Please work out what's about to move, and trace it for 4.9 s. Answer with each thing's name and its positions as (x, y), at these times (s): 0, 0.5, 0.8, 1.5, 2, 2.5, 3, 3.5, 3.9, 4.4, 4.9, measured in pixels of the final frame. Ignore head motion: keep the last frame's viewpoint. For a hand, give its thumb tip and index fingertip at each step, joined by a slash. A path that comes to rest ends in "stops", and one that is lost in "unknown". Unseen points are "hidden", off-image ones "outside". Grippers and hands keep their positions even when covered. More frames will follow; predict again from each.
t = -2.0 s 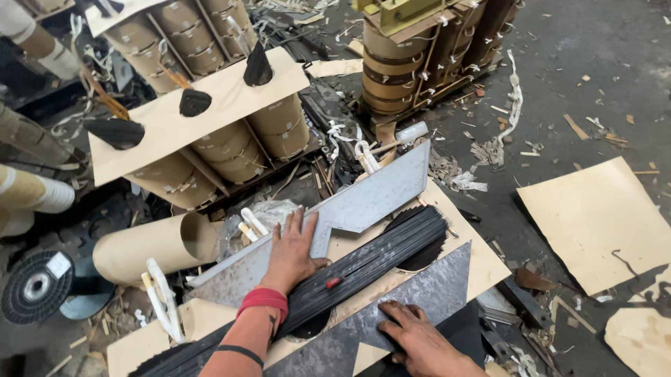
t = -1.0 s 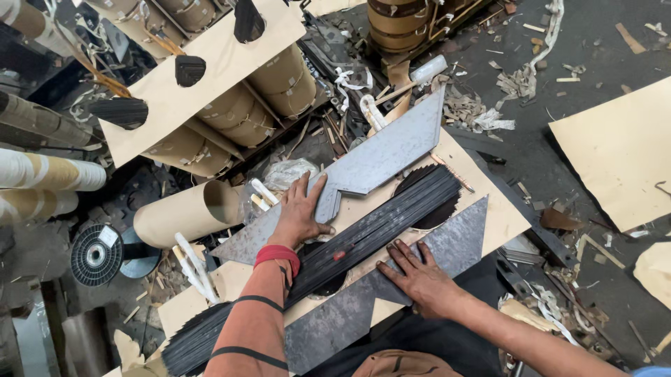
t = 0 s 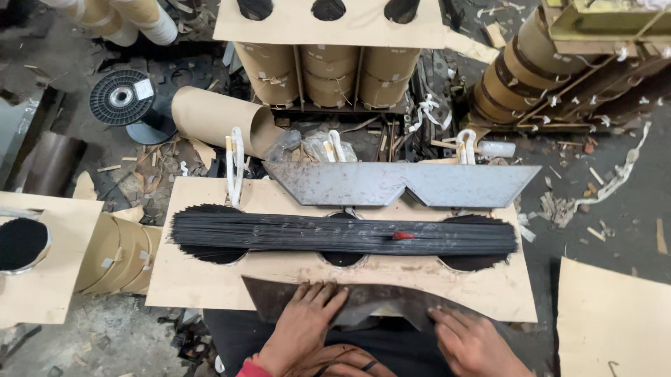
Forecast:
dark notched steel lamination: (375, 301) (421, 155) (402, 174) (408, 170) (427, 166) (457, 168) (431, 326) (380, 291) (379, 286) stops
stack of notched steel laminations: (404, 178) (404, 178) (404, 178) (401, 184) (405, 179) (433, 174) (429, 317) (384, 295) stops
left hand: (336, 328)/(346, 285) (349, 184)/(382, 150) (357, 219)/(383, 172) (337, 215)/(378, 173) (335, 210)/(376, 168) (362, 188)/(418, 166) (376, 355)/(399, 332) (331, 312)/(362, 285) (328, 312)/(361, 287) (330, 310)/(359, 287) (324, 316)/(360, 286)
right hand: (446, 338)/(448, 331) (477, 195)/(481, 193) (435, 219)/(427, 182) (428, 201)/(407, 159) (421, 197)/(409, 149) (446, 199)/(449, 150) (467, 357)/(458, 329) (415, 311)/(399, 277) (423, 315)/(396, 279) (409, 352)/(398, 313) (396, 372)/(377, 325)

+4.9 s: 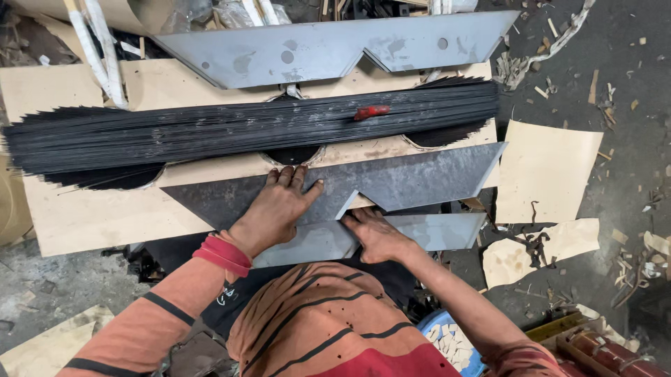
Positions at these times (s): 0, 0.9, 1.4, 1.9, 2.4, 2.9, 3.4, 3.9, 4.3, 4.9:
stack of notched steel laminations: (346, 191) (346, 184) (347, 181) (350, 176) (352, 186) (348, 190) (347, 185) stops
light gray notched steel lamination: (351, 236) (384, 264) (359, 212) (352, 209) (354, 202) (350, 207) (351, 206) (352, 201) hidden hidden
left hand: (285, 221)/(319, 182) (291, 210)/(325, 172) (289, 210)/(323, 170) (281, 215)/(315, 175) (285, 222)/(316, 180) (293, 228)/(307, 178) (291, 220)/(290, 199) (335, 219)/(338, 166) (340, 211)/(338, 162) (340, 216)/(341, 159)
right hand: (365, 255)/(343, 216) (409, 269)/(373, 231) (376, 215)/(359, 196) (360, 221)/(360, 213) (375, 225)/(373, 220) (425, 200)/(421, 198) (419, 194)/(416, 192) (379, 210)/(380, 172) (382, 202)/(374, 153) (382, 199)/(370, 155)

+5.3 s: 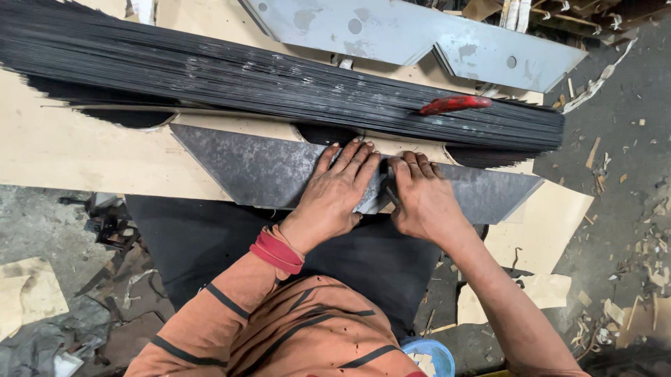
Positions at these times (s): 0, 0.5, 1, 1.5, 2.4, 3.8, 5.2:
dark notched steel lamination: (377, 178) (389, 171) (375, 191) (370, 184) (300, 148) (325, 134) (339, 137)
left hand: (355, 216)/(375, 153) (369, 215)/(386, 165) (246, 194)/(250, 166) (235, 204)/(240, 188) outside (115, 103)/(110, 50) (205, 115)/(274, 107)
right hand: (401, 205)/(398, 157) (424, 210)/(417, 170) (427, 204)/(430, 188) (445, 196)/(439, 182) (342, 161)/(349, 158) (401, 145)/(393, 143) (432, 148)/(433, 152)

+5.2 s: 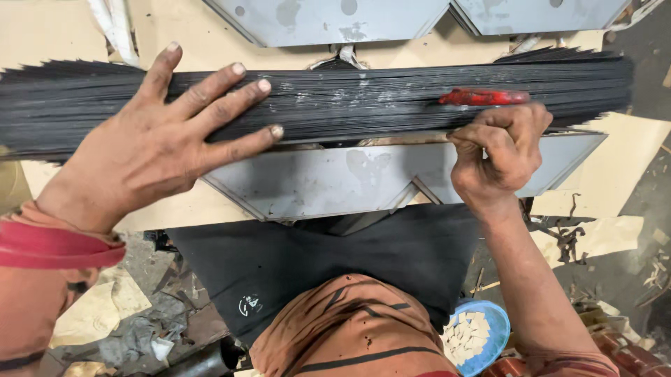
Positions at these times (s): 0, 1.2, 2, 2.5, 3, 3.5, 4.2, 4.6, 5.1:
gray notched steel lamination: (398, 168) (398, 168) (398, 168) (398, 168) (398, 168) (393, 162) (413, 165) (381, 192) (400, 152)
left hand: (209, 145)/(276, 122) (273, 176)/(320, 157) (240, 128)/(246, 77) (243, 135)/(237, 91) (372, 209)/(387, 156) (368, 205)/(379, 169) (364, 215)/(399, 189) (258, 187)/(262, 169) (261, 181)/(266, 157)
right hand: (460, 130)/(461, 137) (472, 158)/(506, 163) (489, 132)/(490, 133) (479, 119)/(486, 120) (421, 200)/(427, 150) (421, 195)/(417, 145) (436, 211)/(448, 169) (453, 205)/(454, 192) (645, 117)/(639, 113)

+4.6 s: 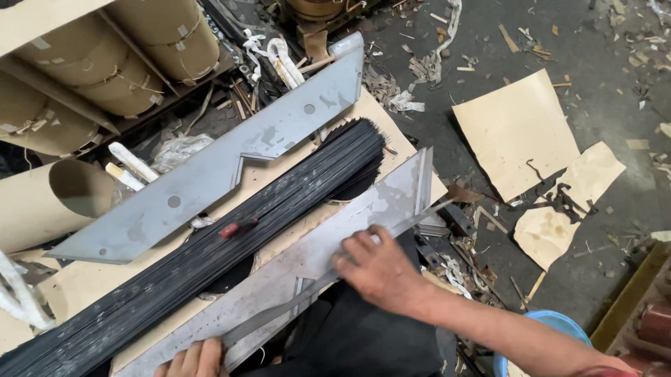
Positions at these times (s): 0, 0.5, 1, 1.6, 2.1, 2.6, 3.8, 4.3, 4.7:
gray notched steel lamination: (309, 291) (270, 265) (270, 253) (271, 246) (275, 267) (286, 260) (222, 281) (222, 282) (228, 277)
left hand: (215, 351)/(211, 333) (190, 353)/(186, 330) (196, 323)/(193, 324) (215, 305)/(216, 303) (195, 345)/(195, 328) (223, 356)/(221, 337) (167, 317)/(177, 311) (172, 306)/(183, 305) outside
right hand: (358, 270)/(347, 262) (415, 136)/(405, 138) (415, 124)/(415, 126) (438, 101)/(443, 109) (429, 140)/(419, 142) (430, 133)/(422, 135) (346, 185)/(343, 147) (340, 189)/(335, 143) (382, 176)/(393, 161)

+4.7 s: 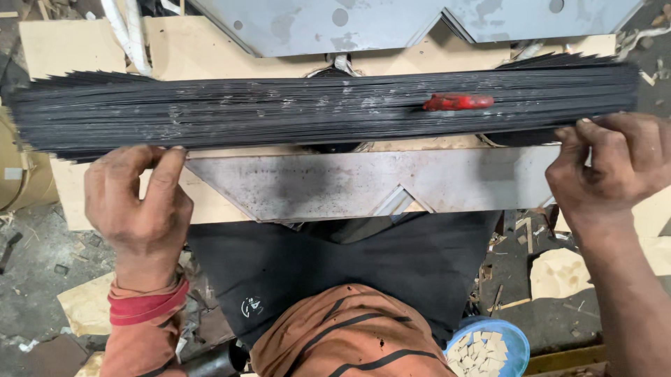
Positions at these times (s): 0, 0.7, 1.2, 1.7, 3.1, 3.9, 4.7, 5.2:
speckled gray notched steel lamination: (393, 173) (393, 173) (393, 173) (393, 173) (399, 173) (388, 197) (296, 156) (284, 179)
left hand: (165, 167)/(182, 153) (142, 167)/(160, 181) (142, 165)/(158, 171) (374, 219)/(384, 163) (395, 213)/(392, 156) (290, 213)/(299, 187) (31, 156)/(27, 146) (20, 146)/(22, 137)
right hand: (554, 142)/(585, 135) (509, 143)/(527, 150) (518, 133)/(540, 143) (422, 207)/(418, 155) (438, 199)/(426, 152) (455, 192)/(459, 181) (351, 157)/(363, 157) (342, 186)/(354, 183)

